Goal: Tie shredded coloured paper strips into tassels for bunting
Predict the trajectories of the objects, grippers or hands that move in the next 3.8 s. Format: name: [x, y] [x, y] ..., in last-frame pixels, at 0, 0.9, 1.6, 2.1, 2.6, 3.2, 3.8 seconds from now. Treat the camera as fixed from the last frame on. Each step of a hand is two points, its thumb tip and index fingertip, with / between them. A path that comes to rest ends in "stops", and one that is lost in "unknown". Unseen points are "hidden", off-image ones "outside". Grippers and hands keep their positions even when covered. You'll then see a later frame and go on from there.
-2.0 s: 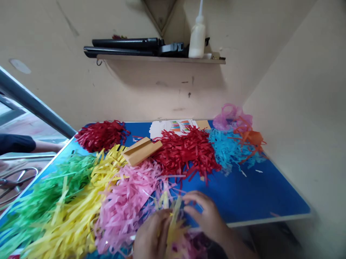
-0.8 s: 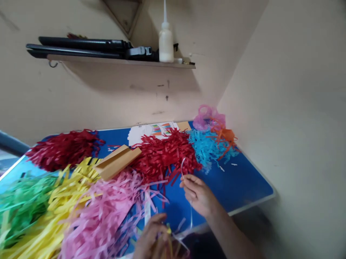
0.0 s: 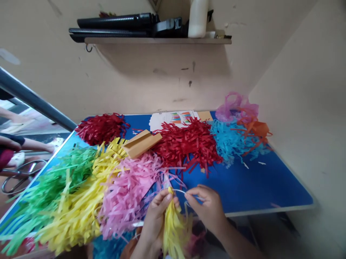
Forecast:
yellow paper tassel: [174, 227] [177, 230] [164, 236] stops
green paper tassel: hidden hidden hidden [18, 205] [164, 211] [180, 208] [188, 223]
thin white ribbon: [181, 191] [183, 194] hidden hidden hidden [210, 195] [194, 183]
left hand: [175, 196]/[170, 192] [178, 200]/[172, 198] [153, 206]/[153, 202] [0, 192]/[12, 184] [164, 206]/[168, 199] [167, 203]/[171, 192] [182, 194]/[184, 198]
right hand: [187, 192]/[186, 199] [180, 197]/[177, 195] unknown

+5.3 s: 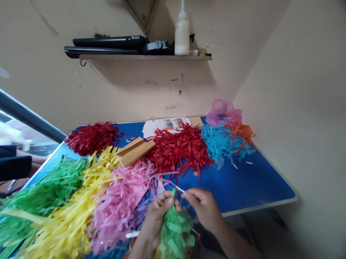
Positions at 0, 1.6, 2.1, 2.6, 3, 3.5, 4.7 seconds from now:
green paper tassel: [176, 229] hidden hidden [200, 225] stops
orange fringed paper tassel: [243, 133] [240, 128] [204, 157] [189, 183] [196, 186] [193, 187] [193, 186]
right hand: [185, 193]/[182, 201] [252, 115]/[254, 114] [218, 167]/[215, 169] [200, 200]/[195, 201] [232, 186]/[226, 172] [202, 198]/[201, 200] [200, 187]/[202, 190]

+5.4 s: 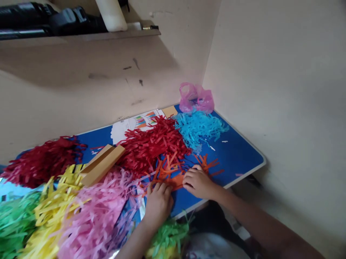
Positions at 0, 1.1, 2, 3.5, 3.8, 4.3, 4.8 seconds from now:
orange fringed paper tassel: [176, 180] [173, 176] [176, 169] [174, 177] [173, 176] stops
left hand: [169, 193]/[173, 188] [164, 179]/[162, 183] [174, 182]/[177, 178] [164, 180]/[164, 179] [167, 184]/[171, 179] [168, 181]/[169, 179] [161, 184]/[166, 181]
right hand: [182, 186]/[184, 185] [179, 173]/[182, 173] [178, 176]/[180, 177] [183, 173]/[184, 174] [178, 176]/[179, 178] stops

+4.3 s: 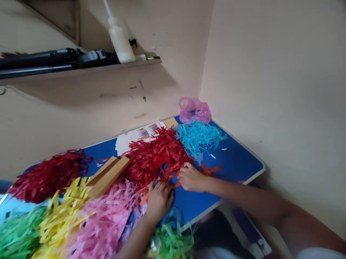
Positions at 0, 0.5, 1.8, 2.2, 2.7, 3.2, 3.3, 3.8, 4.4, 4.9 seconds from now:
orange fringed paper tassel: [176, 183] [175, 185] [186, 207] [183, 218] [181, 215] [171, 212] [175, 213] [171, 218] [169, 219] [168, 227]
left hand: [171, 189]/[173, 187] [165, 193]/[170, 189] [165, 203]/[172, 198] [172, 203]/[176, 198] [167, 204]/[169, 198] [169, 199]/[170, 197] [171, 198]/[173, 197] [170, 201]/[173, 202] [174, 208]/[172, 206] [177, 219]/[178, 220]
right hand: [180, 182]/[182, 183] [183, 183]/[184, 185] [175, 200]/[177, 205] [174, 195]/[178, 198] [179, 184]/[180, 186] [187, 176]/[185, 176] [182, 187]/[181, 186] [175, 198]/[177, 196] [174, 207]/[175, 202] [176, 217]/[179, 215]

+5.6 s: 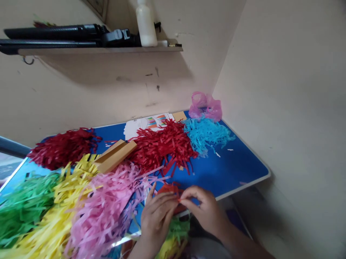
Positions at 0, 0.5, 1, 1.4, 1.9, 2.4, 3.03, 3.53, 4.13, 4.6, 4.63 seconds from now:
orange fringed paper tassel: [171, 198] [147, 217] [189, 227] [191, 228] [188, 221] [184, 215] [184, 217] [187, 214] [184, 215] stops
thin white ribbon: hidden hidden [205, 210] [205, 199] [216, 189] [205, 181] [207, 183] [200, 187] [193, 196] [186, 193] [184, 193]
left hand: [174, 205]/[179, 204] [144, 200]/[142, 199] [197, 216]/[198, 223] [197, 205]/[198, 211] unknown
right hand: [182, 200]/[182, 201] [198, 218]/[196, 220] [209, 207]/[202, 202] [214, 195]/[208, 201] [246, 151]/[243, 154] [188, 193]/[189, 203] [186, 199]/[182, 184] [191, 187]/[191, 192] [189, 176]/[184, 179] [185, 183]/[183, 190] [185, 185]/[184, 193]

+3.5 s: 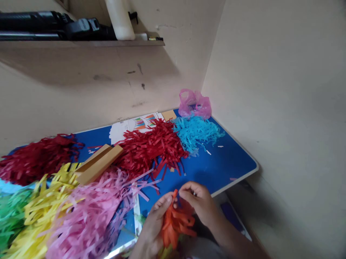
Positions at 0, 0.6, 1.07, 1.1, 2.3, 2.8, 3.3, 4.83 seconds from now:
orange fringed paper tassel: [176, 222] [172, 223] [171, 224] [169, 223] [174, 230] [184, 219] [193, 209] hidden
light blue paper tassel: hidden hidden hidden hidden hidden [191, 140] [195, 142] [164, 220]
thin white ribbon: [189, 191] [183, 201] [176, 198] [174, 198] [171, 195] [208, 175] [209, 172] [167, 196]
left hand: [174, 198]/[174, 195] [175, 204]/[170, 199] [174, 204]/[171, 199] [173, 203]/[170, 198] [177, 204]/[170, 203] unknown
right hand: [180, 191]/[180, 197] [178, 180]/[173, 183] [174, 188]/[172, 195] [174, 190]/[173, 199] [180, 194]/[181, 202] [187, 142]/[190, 145] [194, 139]/[197, 145] [157, 208]/[158, 212]

